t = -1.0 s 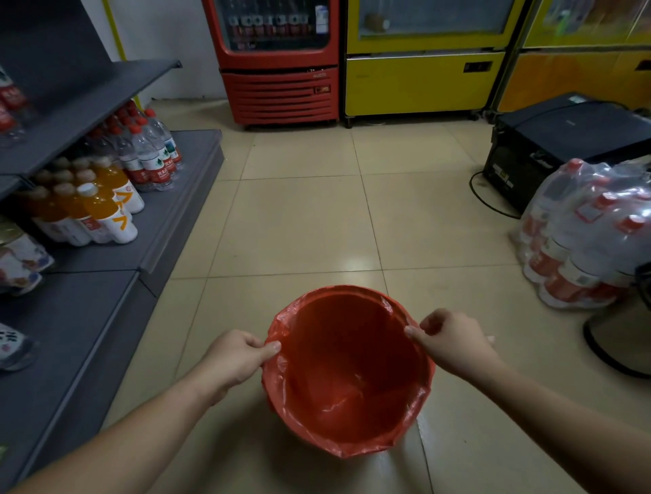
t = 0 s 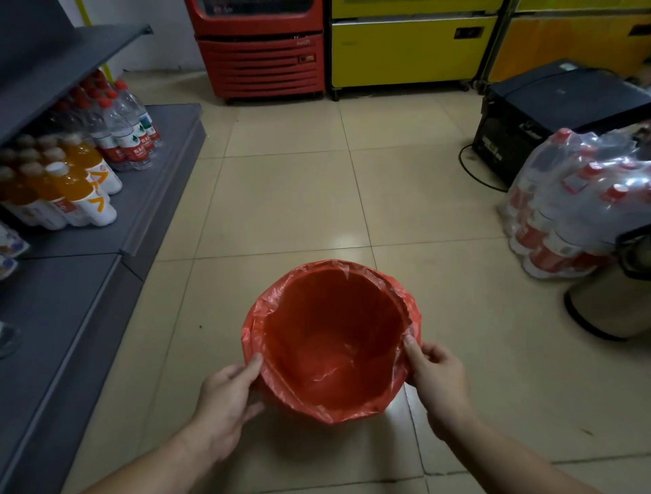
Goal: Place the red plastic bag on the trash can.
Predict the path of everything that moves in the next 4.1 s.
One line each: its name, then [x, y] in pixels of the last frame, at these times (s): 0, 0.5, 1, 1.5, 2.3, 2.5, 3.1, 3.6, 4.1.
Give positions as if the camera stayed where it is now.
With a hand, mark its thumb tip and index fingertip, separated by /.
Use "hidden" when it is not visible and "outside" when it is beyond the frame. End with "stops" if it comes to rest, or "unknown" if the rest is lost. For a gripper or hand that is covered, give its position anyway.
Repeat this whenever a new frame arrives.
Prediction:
red plastic bag: [332, 340] [330, 326] [333, 317] [332, 315] [333, 317] [333, 318] [331, 325] [331, 327] [334, 333]
round trash can: [332, 348] [330, 334] [332, 325] [332, 325] [333, 325] [334, 326] [331, 332] [332, 333] [334, 339]
left hand: [264, 358]/[272, 369] [251, 338]/[260, 346] [260, 359]/[272, 363] [283, 367]/[290, 365] [262, 281]/[264, 292] [262, 284]/[267, 302] [265, 288]/[265, 301] [283, 260]/[285, 279] [286, 273]/[279, 281]
right hand: [403, 335]/[398, 353] [417, 328]/[406, 348] [401, 352]/[386, 365] [388, 365]/[375, 384] [393, 269]/[397, 285] [397, 269]/[401, 287] [399, 281]/[402, 300] [363, 256]/[369, 270] [363, 251]/[369, 263]

